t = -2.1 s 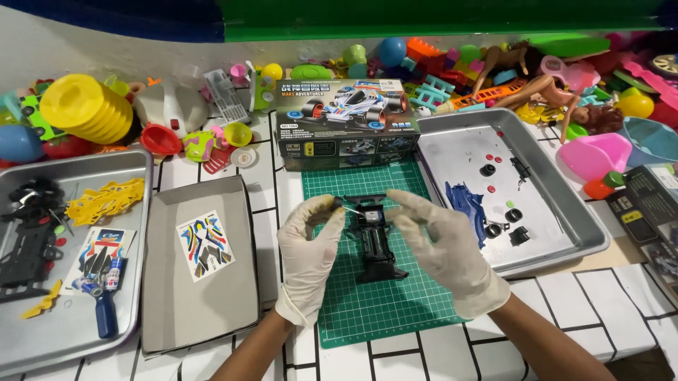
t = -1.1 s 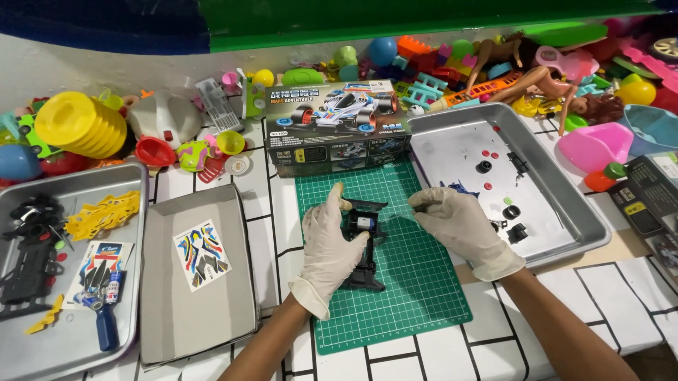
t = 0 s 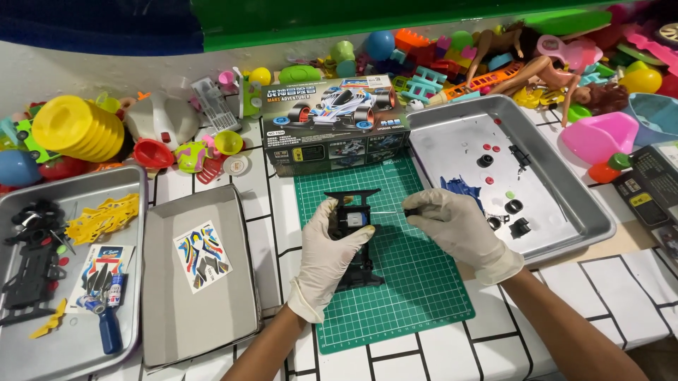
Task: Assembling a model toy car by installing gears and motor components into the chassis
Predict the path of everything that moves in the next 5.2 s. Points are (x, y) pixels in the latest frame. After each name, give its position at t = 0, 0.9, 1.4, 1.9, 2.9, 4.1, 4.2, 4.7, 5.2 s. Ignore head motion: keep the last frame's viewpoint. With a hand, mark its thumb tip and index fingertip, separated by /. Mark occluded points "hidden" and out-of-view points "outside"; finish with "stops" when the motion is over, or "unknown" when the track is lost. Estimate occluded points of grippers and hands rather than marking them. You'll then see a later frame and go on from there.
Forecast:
black toy car chassis with motor: (355, 239) (355, 241) (366, 247) (366, 245) (368, 258) stops
metal axle with black wheel: (403, 213) (401, 213) (390, 221) (388, 221) (388, 227) hidden hidden (392, 223) (396, 225)
small green gear: (510, 195) (510, 195) (510, 195) (510, 195) hidden (375, 223) (371, 219) hidden hidden
left hand: (378, 230)/(353, 199) (377, 230)/(352, 200) (385, 240)/(361, 200) (380, 234)/(359, 202) (344, 217)/(339, 217) (380, 231)/(377, 218) (375, 227)/(371, 213) (359, 224)/(356, 214) (359, 226)/(360, 216)
right hand: (408, 223)/(405, 203) (406, 222)/(405, 202) (396, 228)/(391, 211) (392, 229)/(387, 212) (508, 192)/(504, 186) (377, 214)/(381, 222) (370, 220)/(367, 221) (399, 234)/(393, 214) (399, 234)/(402, 220)

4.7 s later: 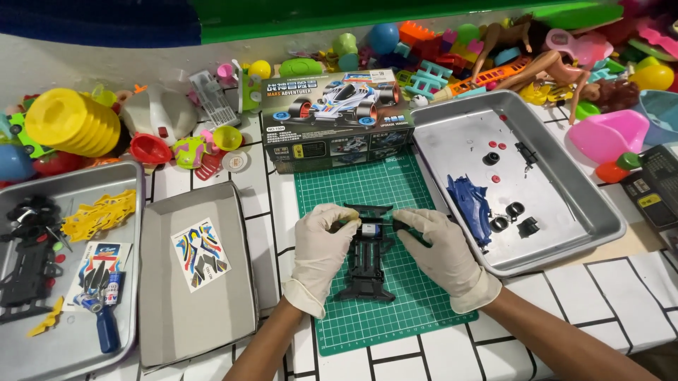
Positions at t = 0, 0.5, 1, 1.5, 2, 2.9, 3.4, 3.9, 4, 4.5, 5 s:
black toy car chassis with motor: (367, 254) (367, 254) (367, 254) (368, 254) (362, 255) (363, 259) (363, 240) (354, 239) (354, 239) (373, 256) (374, 258)
metal axle with black wheel: (392, 222) (396, 224) (398, 224) (399, 225) (395, 230) (387, 237) hidden hidden hidden hidden hidden
black wheel hub: (490, 159) (490, 159) (490, 159) (490, 159) (490, 159) (490, 159) (490, 159) (490, 159) (488, 157) (401, 211) (390, 229)
left hand: (359, 222)/(355, 213) (358, 224)/(360, 214) (365, 220)/(363, 215) (360, 227)/(363, 215) (360, 239)/(358, 220) (359, 238)/(356, 213) (381, 264)/(348, 232) (381, 266)/(338, 207) (381, 266)/(337, 215) (401, 289)/(371, 221) (396, 285)/(373, 220)
right hand: (399, 233)/(394, 213) (399, 233)/(402, 219) (404, 233)/(405, 216) (403, 232)/(402, 219) (398, 240)/(398, 221) (391, 245)/(397, 233) (504, 192)/(495, 186) (496, 165)/(499, 152) (491, 161)/(494, 150) (400, 217)/(403, 199) (394, 233)/(389, 222)

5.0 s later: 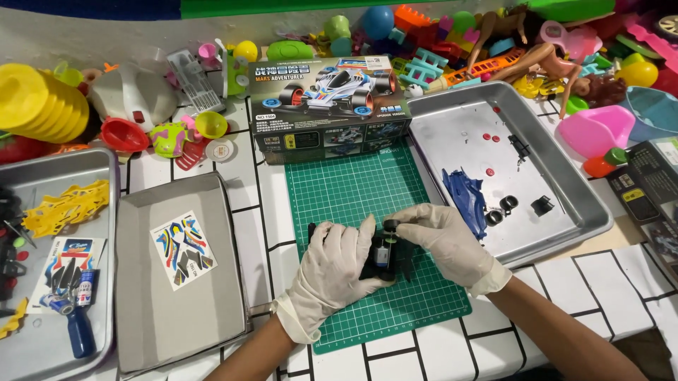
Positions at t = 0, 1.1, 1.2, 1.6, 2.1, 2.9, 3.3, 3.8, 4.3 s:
black toy car chassis with motor: (371, 254) (373, 254) (373, 251) (374, 247) (370, 241) (366, 242) (356, 239) stops
metal axle with black wheel: hidden (390, 270) (390, 268) (393, 262) hidden hidden (387, 241) stops
left hand: (395, 282)/(372, 216) (354, 232)/(368, 213) (353, 233)/(370, 213) (369, 273)/(371, 213) (359, 234)/(364, 212) (352, 244)/(359, 215) (352, 255)/(350, 224) (355, 257)/(346, 225) (357, 260)/(341, 238)
right hand: (394, 229)/(388, 218) (374, 274)/(379, 213) (378, 269)/(382, 217) (381, 262)/(382, 218) (386, 268)/(383, 202) (380, 264)/(380, 208) (385, 250)/(388, 231) (386, 248)/(381, 223) (381, 250)/(382, 231)

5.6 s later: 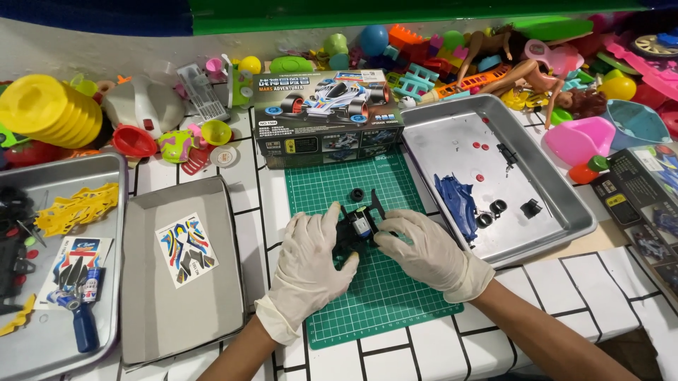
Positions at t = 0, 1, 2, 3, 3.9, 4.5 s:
left hand: (357, 257)/(336, 205) (370, 255)/(342, 207) (368, 264)/(352, 212) (383, 255)/(369, 239) (377, 264)/(369, 254) (373, 265)/(367, 252)
right hand: (378, 237)/(371, 224) (386, 226)/(371, 219) (362, 199)/(358, 194) (369, 210)/(365, 193) (374, 211)/(374, 199) (373, 215)/(370, 203)

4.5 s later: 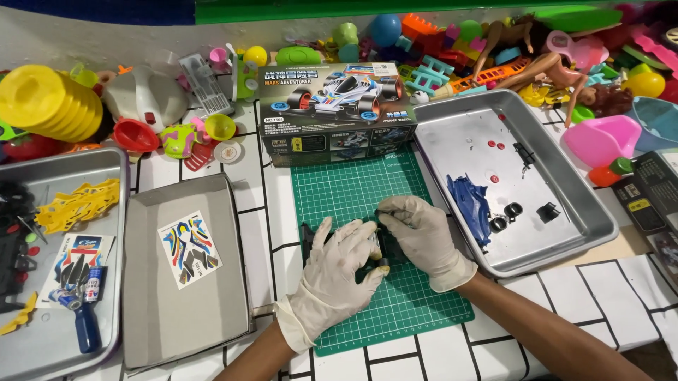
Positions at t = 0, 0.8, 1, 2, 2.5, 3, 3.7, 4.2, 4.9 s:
black toy car chassis with motor: (358, 248) (356, 253) (356, 253) (361, 248) (363, 252) (362, 256) (364, 255) stops
small green gear: hidden hidden hidden (352, 217) (352, 221) hidden hidden (355, 232) (355, 231)
left hand: (382, 271)/(377, 257) (378, 282)/(363, 231) (383, 280)/(364, 226) (354, 222)/(353, 215) (361, 226)/(354, 215) (353, 228)/(350, 221) (352, 226)/(349, 215) (357, 239)/(356, 221) (356, 238)/(353, 219)
right hand: (383, 217)/(380, 206) (378, 216)/(373, 205) (379, 220)/(370, 206) (380, 225)/(381, 206) (380, 229)/(384, 212) (377, 232)/(380, 213) (378, 231)/(385, 206) (394, 231)/(395, 209) (392, 238)/(398, 216)

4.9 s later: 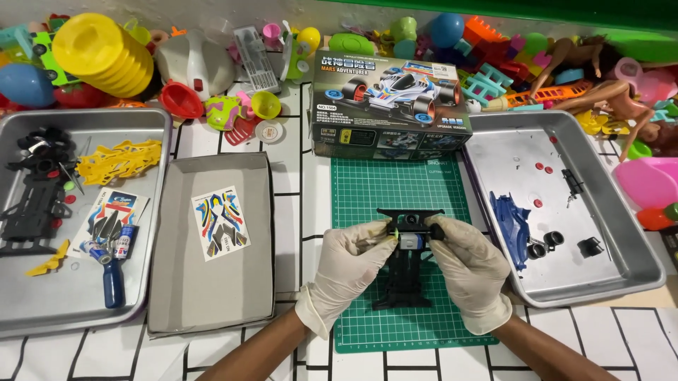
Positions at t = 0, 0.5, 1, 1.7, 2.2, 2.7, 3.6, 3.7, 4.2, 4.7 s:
black toy car chassis with motor: (406, 260) (404, 263) (399, 270) (408, 259) (397, 269) (391, 273) (392, 272) (393, 272) (392, 273) (397, 268)
metal axle with black wheel: (428, 232) (431, 240) (427, 252) (437, 236) (423, 245) (419, 249) (423, 247) (424, 247) (422, 250) (420, 242)
left hand: (397, 242)/(395, 221) (398, 241)/(400, 220) (392, 237)/(394, 228) (394, 233)/(400, 219) (392, 236)/(399, 234) (388, 237)/(398, 236) (393, 234)/(403, 235) (392, 234)/(403, 241) (390, 233)/(399, 234) (389, 241)/(395, 222)
right hand: (431, 247)/(445, 226) (434, 251)/(453, 237) (432, 257)/(441, 244) (443, 246)/(449, 227) (426, 254)/(434, 236) (424, 257)/(432, 243) (416, 261)/(425, 236) (417, 258)/(423, 239) (416, 261)/(422, 239) (424, 257)/(430, 232)

